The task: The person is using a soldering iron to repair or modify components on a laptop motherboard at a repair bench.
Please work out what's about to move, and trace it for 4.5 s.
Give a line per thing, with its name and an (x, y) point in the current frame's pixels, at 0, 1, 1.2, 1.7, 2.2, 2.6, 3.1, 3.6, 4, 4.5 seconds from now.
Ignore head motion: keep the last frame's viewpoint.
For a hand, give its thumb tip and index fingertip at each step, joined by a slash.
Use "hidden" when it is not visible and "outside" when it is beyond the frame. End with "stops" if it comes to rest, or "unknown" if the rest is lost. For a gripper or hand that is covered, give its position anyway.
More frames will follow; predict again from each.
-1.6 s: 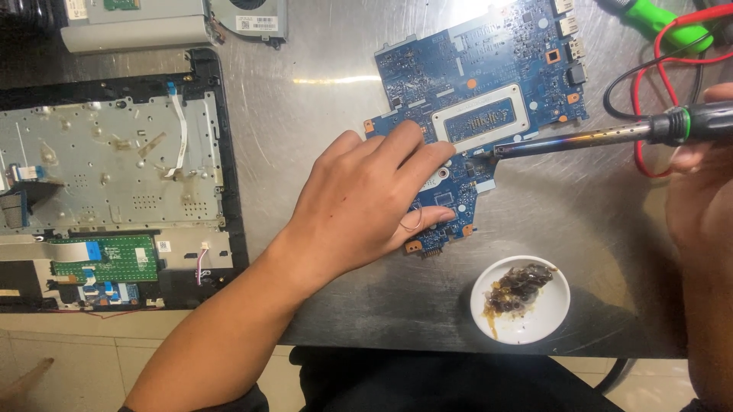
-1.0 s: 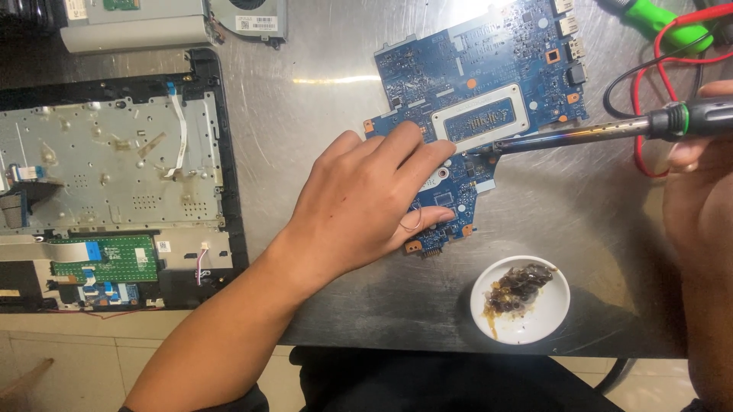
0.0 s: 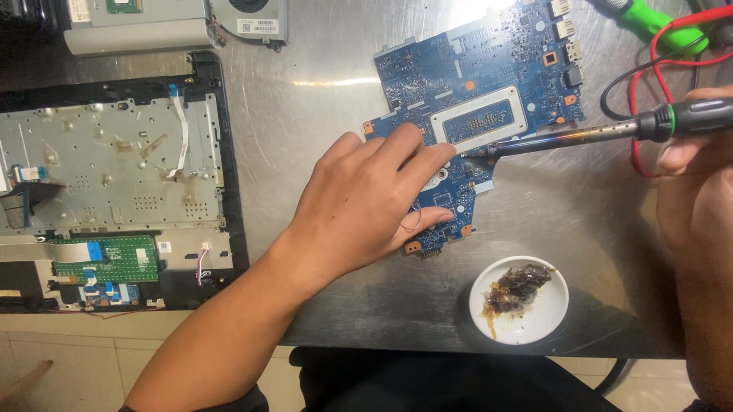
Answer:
soldering iron with black and green handle: (633, 127) (628, 132) (630, 131) (632, 133) (630, 133) (627, 135) (634, 139) (637, 147) (694, 140) (643, 144)
left hand: (450, 216)/(442, 152) (450, 216)/(445, 145) (450, 216)/(445, 145) (450, 216)/(445, 145) (450, 217)/(443, 149) (455, 217)/(449, 144) (447, 217)/(449, 139) (449, 218)/(450, 133) (453, 218)/(454, 134) (448, 205)/(445, 114)
right hand: outside/(684, 129) (706, 112)/(683, 131) outside/(686, 123) outside/(689, 129) outside/(698, 134) outside/(704, 134) (731, 116)/(698, 152) (726, 134)/(707, 153) outside outside/(710, 121)

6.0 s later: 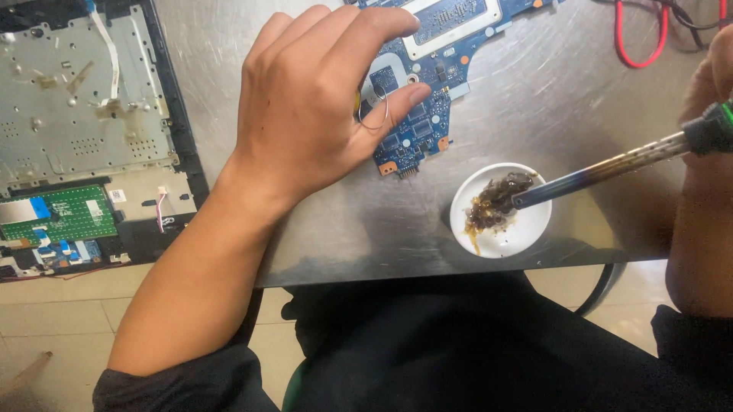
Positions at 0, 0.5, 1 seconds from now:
soldering iron with black and green handle: hidden (628, 156) (621, 174)
thin solder wire: (374, 114) (370, 105) (364, 97)
left hand: (432, 80)/(403, 32) (415, 76)/(357, 58) (407, 69)/(343, 64)

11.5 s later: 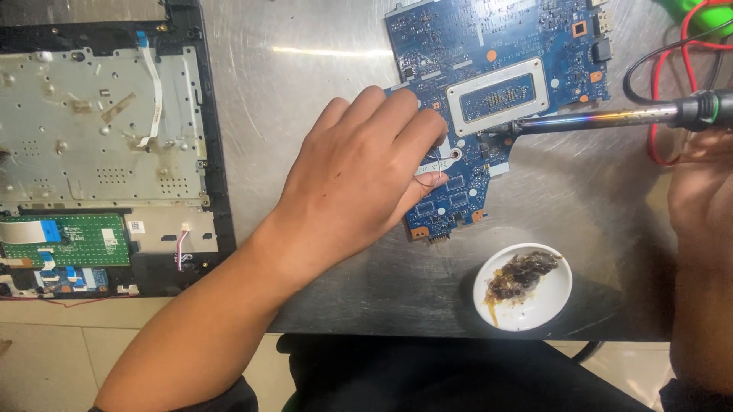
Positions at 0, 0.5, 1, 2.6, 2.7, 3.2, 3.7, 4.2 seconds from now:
soldering iron with black and green handle: hidden hidden (669, 110) (613, 112) (622, 108) (646, 116) (665, 123) (661, 121)
thin solder wire: (427, 175) (426, 176) (424, 175) (401, 162) (401, 164) (410, 174) (412, 177) (409, 180)
left hand: (438, 178)/(423, 142) (436, 177)/(421, 141) (436, 177)/(421, 141) (433, 172)/(388, 133) (434, 173)/(386, 141) (426, 163)/(402, 151) (429, 162)/(404, 147) (433, 176)/(433, 94)

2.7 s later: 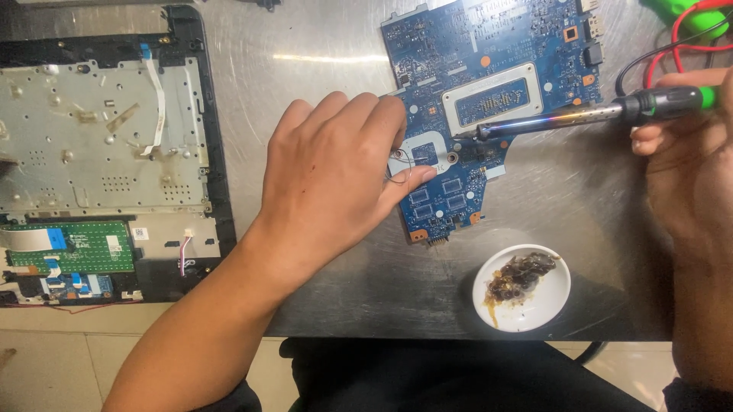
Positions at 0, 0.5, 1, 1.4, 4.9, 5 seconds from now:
soldering iron with black and green handle: (617, 111) (641, 119) (660, 125) (657, 124) (651, 131) (662, 127)
thin solder wire: (401, 168) (410, 178) stops
left hand: (434, 177)/(385, 147) (425, 167)/(401, 156) (428, 166)/(404, 152) (432, 180)/(431, 100) stops

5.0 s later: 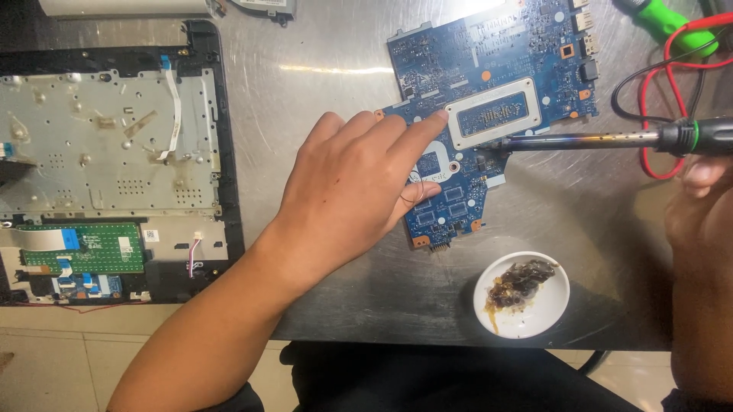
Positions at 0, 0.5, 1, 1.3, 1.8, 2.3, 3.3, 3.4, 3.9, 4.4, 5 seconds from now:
soldering iron with black and green handle: (656, 138) (653, 141) (651, 138) (648, 136) (650, 137) (655, 138) (660, 138) (660, 137) (658, 136) (662, 141) (660, 182)
right hand: (705, 177)/(697, 190) (697, 177)/(711, 175) outside/(732, 123) outside/(724, 116) outside outside/(732, 137) (715, 150)/(729, 165) (713, 158)/(725, 169) (710, 154)/(722, 173) outside outside

